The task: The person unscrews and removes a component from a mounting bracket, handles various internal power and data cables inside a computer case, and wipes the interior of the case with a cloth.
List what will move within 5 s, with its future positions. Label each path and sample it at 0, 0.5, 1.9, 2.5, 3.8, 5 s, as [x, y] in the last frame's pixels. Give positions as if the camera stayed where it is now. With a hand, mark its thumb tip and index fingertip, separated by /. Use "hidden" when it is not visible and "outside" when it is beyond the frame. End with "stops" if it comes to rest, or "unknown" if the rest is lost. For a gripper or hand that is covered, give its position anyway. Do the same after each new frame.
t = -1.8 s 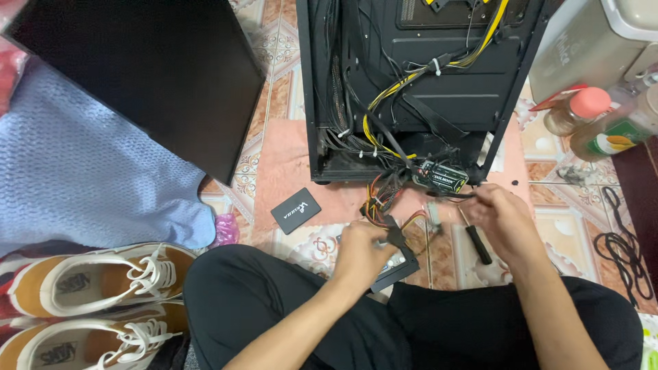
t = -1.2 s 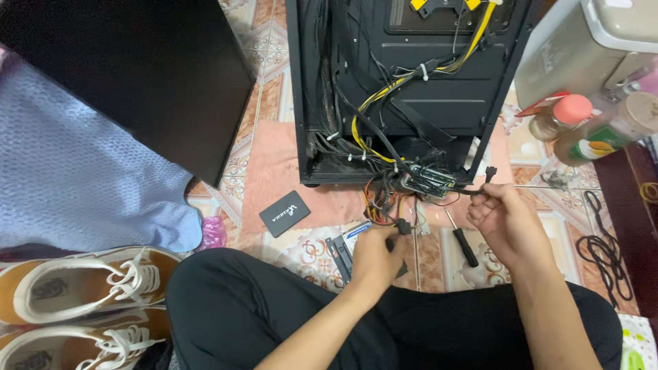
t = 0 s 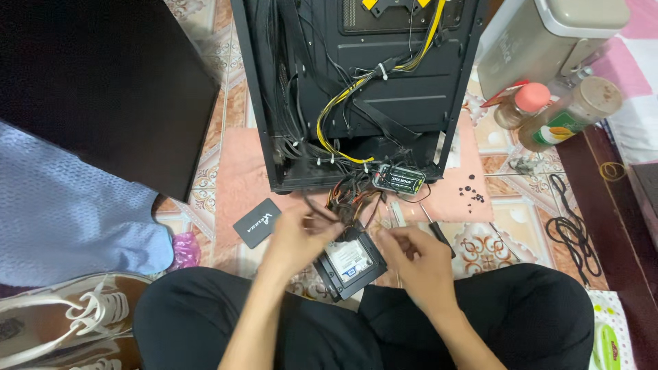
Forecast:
black SSD with white logo: [257, 223] [272, 213] [304, 214] [285, 215] [256, 213] [256, 213]
bundle of red, yellow and black power cables: [352, 202] [346, 205] [346, 205] [346, 205] [356, 211] [345, 215]
left hand: [341, 229]/[336, 219] [283, 234]/[276, 220] [306, 246]/[313, 193] [286, 248]/[298, 193] [337, 207]/[325, 204] [327, 203]/[333, 212]
right hand: [381, 235]/[384, 235] [394, 221]/[392, 217] [371, 168]/[373, 162] [374, 210]/[375, 203] [403, 220]/[397, 228] [386, 216]/[381, 210]

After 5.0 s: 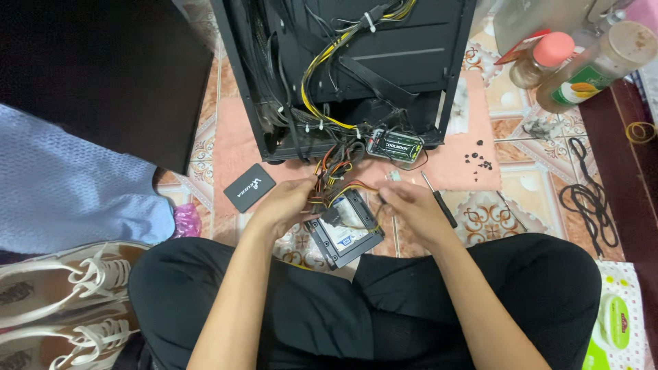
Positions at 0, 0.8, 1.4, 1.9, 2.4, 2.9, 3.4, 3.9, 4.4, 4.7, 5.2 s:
bundle of red, yellow and black power cables: [337, 187] [346, 197] [352, 196] [352, 191] [355, 191] [358, 195] [359, 204] [357, 203] [353, 195] stops
left hand: [319, 175]/[327, 185] [339, 201]/[330, 186] [349, 192]/[351, 198] [344, 188]/[350, 199] [347, 177]/[353, 201] [341, 197]/[352, 203] [353, 202]/[344, 196] [363, 204]/[339, 191] [371, 205]/[333, 192] [366, 201]/[343, 191] [362, 198]/[337, 189]
right hand: [380, 187]/[375, 182] [380, 242]/[372, 215] [401, 212]/[385, 188] [358, 214]/[364, 183] [354, 212]/[350, 187] [365, 215]/[359, 193] [379, 216]/[371, 206] [383, 220]/[376, 210] [364, 231]/[374, 207] [373, 238]/[382, 208] [375, 220]/[377, 203]

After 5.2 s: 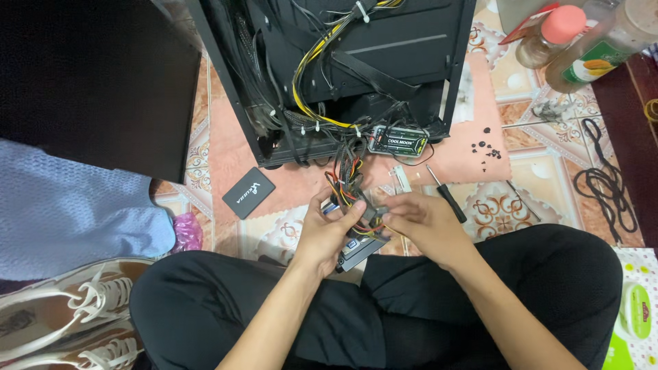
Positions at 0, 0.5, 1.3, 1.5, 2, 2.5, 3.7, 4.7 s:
bundle of red, yellow and black power cables: [355, 195] [353, 197] [353, 197] [360, 208] [361, 206] [363, 200] stops
left hand: [363, 201]/[337, 190] [366, 203]/[341, 190] [361, 201]/[338, 193] [358, 196]/[338, 192] [366, 191]/[358, 195] [352, 188]/[355, 197] [352, 190]/[349, 196] [371, 210]/[350, 199]
right hand: [379, 222]/[379, 204] [386, 230]/[380, 223] [385, 222]/[380, 214] [408, 207]/[392, 198] [370, 231]/[370, 212] [381, 212]/[380, 206] [392, 205]/[380, 203] [399, 200]/[390, 193]

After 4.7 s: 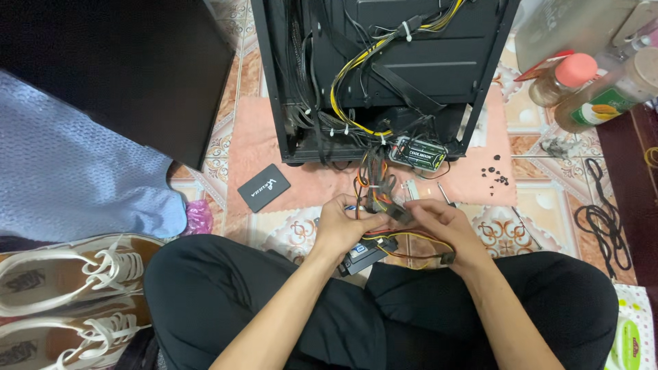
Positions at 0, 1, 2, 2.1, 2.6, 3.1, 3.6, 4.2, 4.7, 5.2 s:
bundle of red, yellow and black power cables: [380, 206] [378, 194] [377, 189] [377, 188] [379, 195] [379, 191] [383, 184] [391, 174] [374, 185] [379, 173]
left hand: [387, 216]/[367, 204] [387, 195]/[377, 199] [376, 198]/[375, 194] [378, 198]/[374, 196] [378, 215]/[373, 204] [378, 209]/[370, 196] [357, 196]/[354, 199] [345, 183]/[343, 183] [348, 170]/[348, 168] [374, 158]/[377, 153]
right hand: [416, 209]/[406, 203] [408, 153]/[397, 151] [412, 136]/[402, 138] [419, 143]/[411, 146] [387, 204]/[383, 187] [396, 187]/[391, 176] [418, 198]/[413, 184] [441, 180]/[434, 171] [392, 208]/[386, 198] [367, 224]/[363, 202]

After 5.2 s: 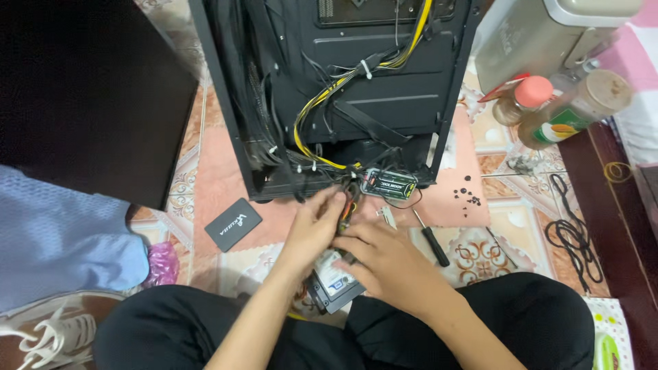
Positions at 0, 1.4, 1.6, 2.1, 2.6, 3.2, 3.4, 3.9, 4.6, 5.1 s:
bundle of red, yellow and black power cables: [347, 210] [327, 214] [327, 214] [324, 213] [324, 213] [327, 215] [326, 215] [328, 217] [337, 207] [327, 207]
left hand: [342, 194]/[346, 186] [342, 194]/[349, 205] [341, 192]/[346, 207] [332, 195]/[341, 206] [334, 191]/[339, 202] [340, 193]/[344, 201] [339, 196]/[343, 201] [336, 200]/[340, 204] [332, 201]/[338, 216] [316, 227]/[317, 221]
right hand: [337, 266]/[332, 244] [414, 186]/[404, 196] [414, 188]/[405, 197] [414, 186]/[402, 194] [412, 185]/[402, 194] [410, 188]/[401, 194] [408, 197]/[402, 201] [402, 204]/[409, 191] [415, 195]/[420, 182] [537, 197]/[534, 195]

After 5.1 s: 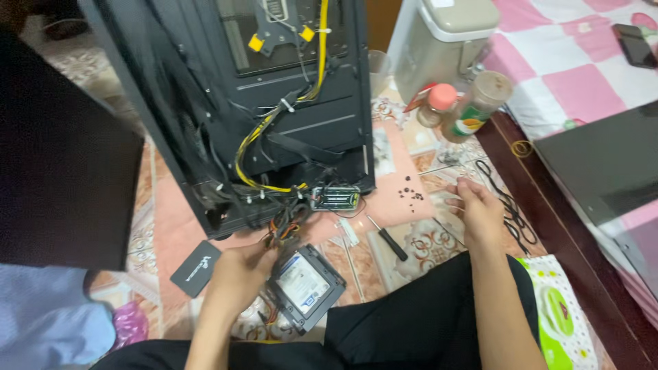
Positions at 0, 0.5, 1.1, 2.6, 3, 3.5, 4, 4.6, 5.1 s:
bunch of flat black cables: [185, 92] [185, 92] [185, 92] [160, 61] [179, 70] [178, 61] [170, 58] [177, 55] [191, 64]
left hand: [274, 251]/[276, 246] [257, 236]/[243, 233] [254, 215]/[257, 205] [197, 202]/[194, 188] [191, 200]/[191, 188] [190, 195]/[162, 169] [181, 194]/[164, 166] [136, 91]/[122, 67] [144, 83]/[141, 68]
right hand: [459, 184]/[457, 183] [402, 202]/[401, 194] [388, 210]/[384, 208] [107, 23]/outside [136, 28]/outside [125, 13]/outside [131, 28]/[132, 27] [143, 40]/[166, 13] [160, 42]/[176, 22]

